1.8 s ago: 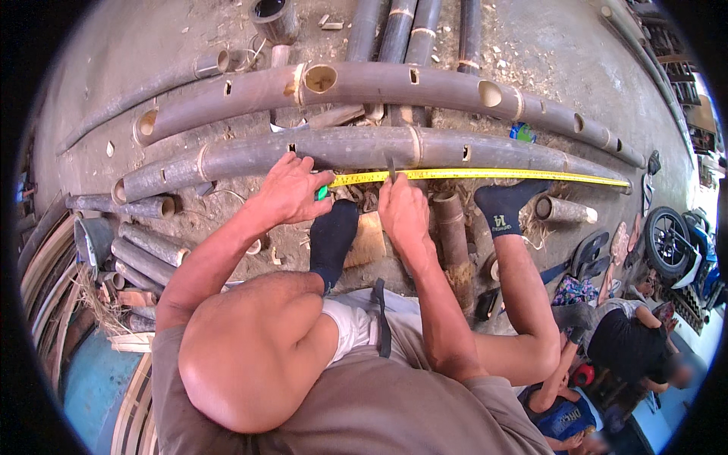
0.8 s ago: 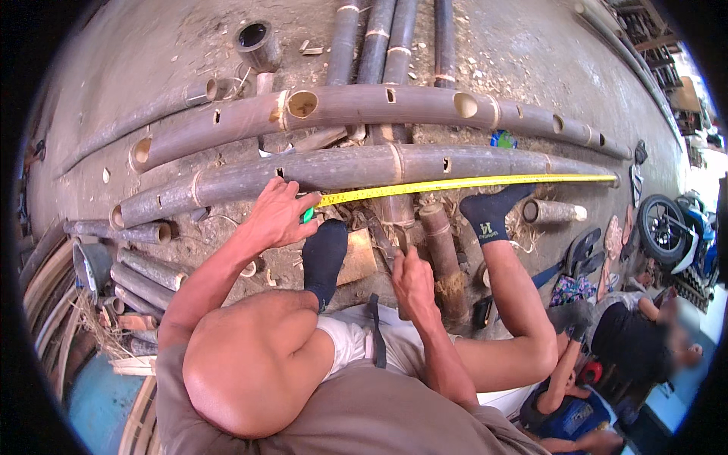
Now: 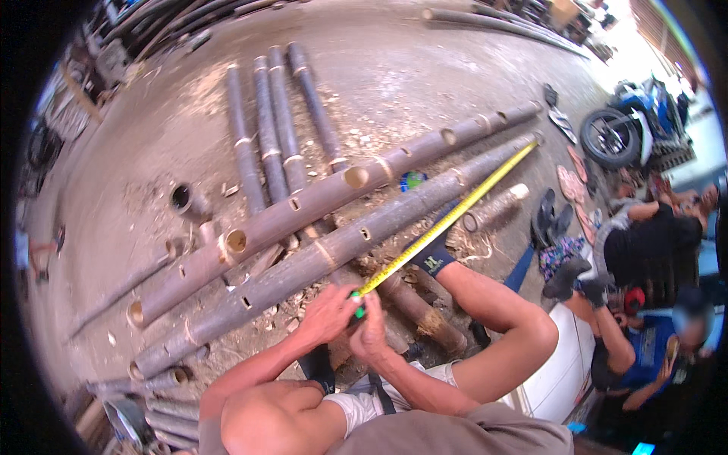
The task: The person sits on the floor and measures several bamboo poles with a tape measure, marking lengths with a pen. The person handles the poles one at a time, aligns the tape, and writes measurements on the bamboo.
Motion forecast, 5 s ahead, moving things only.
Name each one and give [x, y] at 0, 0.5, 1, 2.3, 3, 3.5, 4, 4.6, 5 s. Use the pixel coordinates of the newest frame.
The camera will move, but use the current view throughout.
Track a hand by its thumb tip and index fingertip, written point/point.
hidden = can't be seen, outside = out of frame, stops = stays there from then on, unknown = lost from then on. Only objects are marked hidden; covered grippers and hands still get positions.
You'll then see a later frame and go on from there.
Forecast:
green and black tape measure with yellow blade: [357, 305] [434, 277] [430, 284] [271, 232] [220, 238] [222, 238] [327, 200] [452, 149] [450, 145]
bamboo pole with large round holes: [303, 208] [303, 208] [308, 218] [244, 256] [239, 255] [244, 254] [298, 241] [333, 213] [324, 218]
left hand: [356, 301]/[353, 288] [354, 258]/[348, 220] [313, 236]/[306, 195] [198, 304]/[177, 275] [205, 296]/[173, 289] [201, 295]/[175, 292] [193, 306]/[172, 304] [179, 305]/[161, 306] [173, 299]/[156, 304]
right hand: [367, 294]/[357, 289] [440, 257]/[430, 264] [436, 265]/[436, 261] [274, 240]/[263, 228] [222, 252]/[219, 240] [221, 255]/[217, 241] [330, 211]/[316, 198] [446, 153]/[444, 147] [440, 148]/[451, 144]

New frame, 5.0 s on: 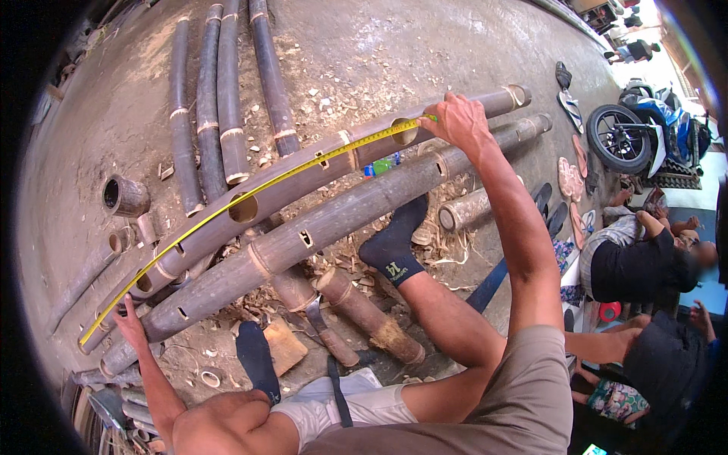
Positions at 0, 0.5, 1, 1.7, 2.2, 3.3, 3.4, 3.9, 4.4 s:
green and black tape measure with yellow blade: [433, 118] [435, 112] [425, 115] [418, 125] [399, 126] [397, 125] [396, 125] [401, 122] [412, 119]
bamboo pole with large round holes: [284, 184] [282, 183] [278, 182] [281, 184] [266, 187] [266, 186] [265, 187] [260, 188] [233, 205]
left hand: [126, 297]/[113, 300] [126, 298]/[122, 288] [151, 272]/[129, 257] [194, 267]/[189, 220] [184, 272]/[176, 226] [186, 271]/[176, 225] [186, 271]/[176, 225] [192, 267]/[180, 221] [210, 251]/[191, 215]
right hand: [420, 122]/[435, 116] [424, 118]/[439, 110] [417, 121]/[437, 115] [405, 130]/[423, 121] [388, 131]/[409, 124] [386, 130]/[408, 121] [386, 130]/[408, 121] [388, 127]/[410, 118] [401, 126]/[419, 114]

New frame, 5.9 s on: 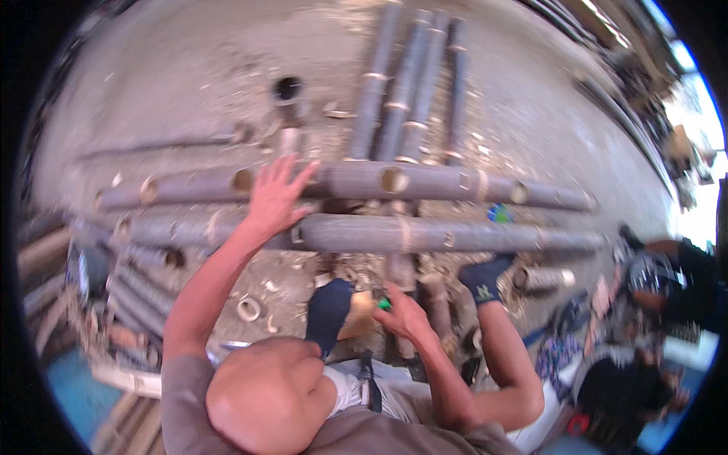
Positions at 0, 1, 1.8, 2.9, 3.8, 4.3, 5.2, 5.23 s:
green and black tape measure with yellow blade: [386, 305] [426, 271] [432, 293] [389, 301] [373, 283] [349, 274] [332, 284] [325, 283]
bamboo pole with large round holes: [347, 180] [256, 178] [220, 175] [195, 192] stops
bamboo pole with small rectangular slots: [392, 234] [392, 234] [392, 234] [387, 231] [444, 236] [437, 235] stops
left hand: [309, 207]/[318, 163] [220, 198]/[228, 152] [173, 203]/[174, 162] [250, 247]/[266, 205] [358, 263]/[379, 223] [360, 291]/[366, 262] [337, 299]/[338, 277] [332, 298]/[333, 275]
right hand: [375, 308]/[384, 283] [420, 274]/[430, 249] [419, 294]/[434, 272] [379, 301]/[383, 287] [387, 265]/[380, 257] [361, 274]/[355, 273] [432, 270]/[427, 283] [453, 268]/[449, 280]

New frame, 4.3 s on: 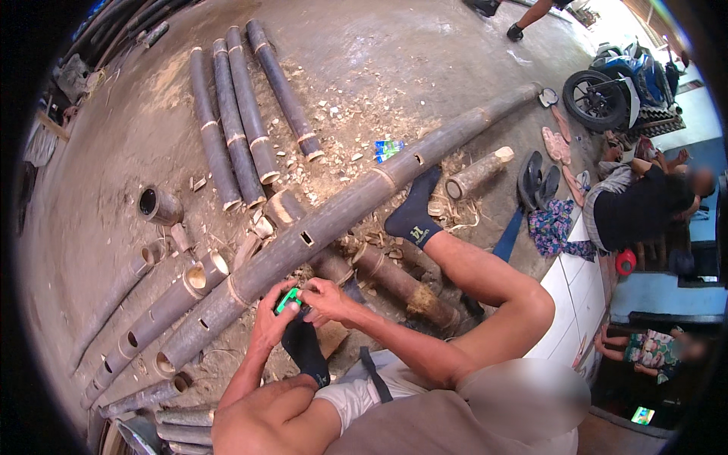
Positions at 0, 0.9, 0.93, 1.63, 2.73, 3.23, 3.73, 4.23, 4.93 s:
green and black tape measure with yellow blade: [289, 301] [283, 319] [278, 322] [268, 315] [281, 301] [279, 300] [280, 298] [280, 297] [254, 296]
left hand: [301, 310]/[294, 282] [292, 328]/[285, 309] [288, 330]/[281, 310] [282, 323]/[276, 305] [296, 309]/[286, 280] [294, 309]/[284, 279] [295, 307]/[284, 277] [294, 306]/[283, 276] [266, 306]/[256, 273]
right hand: [298, 294]/[300, 295] [353, 246]/[358, 259] [371, 229]/[375, 242] [422, 189]/[419, 199] [457, 143]/[453, 148] [457, 142]/[452, 149] [456, 139]/[452, 145] [455, 140]/[452, 145] [446, 145]/[442, 154]

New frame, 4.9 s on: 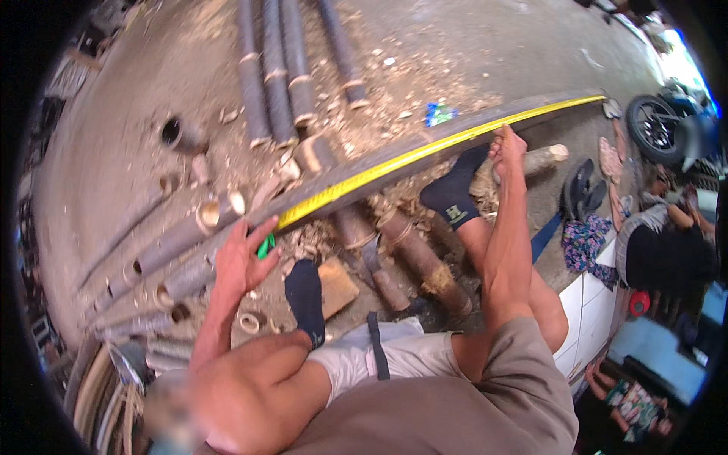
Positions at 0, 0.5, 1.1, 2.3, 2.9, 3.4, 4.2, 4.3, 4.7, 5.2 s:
green and black tape measure with yellow blade: [265, 245] [249, 258] [244, 258] [249, 256] [272, 276] [272, 276] [271, 275] [271, 277] [267, 280] [291, 285]
bamboo pole with small rectangular slots: [381, 163] [367, 174] [370, 170] [373, 170] [374, 171] [374, 169] [373, 167] [371, 169] [370, 173] [366, 167]
knife with wooden handle: [383, 279] [377, 269] [348, 289] [263, 261] [265, 264] [261, 265] [261, 265] [258, 265] [309, 285] [370, 279]
left hand: [276, 256]/[272, 220] [258, 266]/[253, 236] [251, 268]/[248, 240] [256, 266]/[252, 240] [275, 288]/[273, 262] [276, 287]/[274, 262] [275, 287]/[274, 261] [275, 288]/[274, 262] [272, 291]/[271, 264] [299, 299]/[295, 271]
right hand: [500, 124]/[494, 132] [378, 272]/[390, 256] [364, 276]/[365, 267] [282, 253]/[293, 250] [284, 254]/[297, 251] [285, 253]/[295, 249] [287, 251]/[299, 249] [284, 251]/[296, 247] [333, 279]/[344, 277] [376, 279]/[390, 269]

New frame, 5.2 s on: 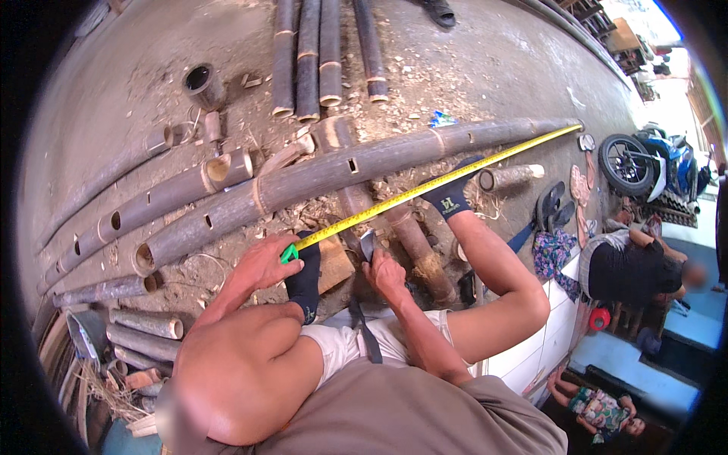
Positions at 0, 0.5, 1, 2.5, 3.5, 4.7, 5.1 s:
green and black tape measure with yellow blade: [289, 254] [301, 259] [324, 243] [366, 234] [353, 251] stops
bamboo pole with small rectangular slots: [364, 162] [364, 162] [364, 162] [324, 173] [273, 192] [204, 208] [208, 208]
knife with wooden handle: [371, 256] [382, 268] [382, 268] hidden hidden hidden hidden
left hand: [299, 267]/[294, 240] [310, 273]/[305, 247] [338, 259]/[335, 225] [290, 208]/[295, 158] [280, 216]/[276, 169] [213, 233]/[204, 187] [297, 204]/[299, 157]
right hand: [365, 264]/[378, 257] [456, 183]/[445, 180] [451, 204]/[441, 200] [356, 248]/[369, 236] [343, 217]/[368, 199] stops

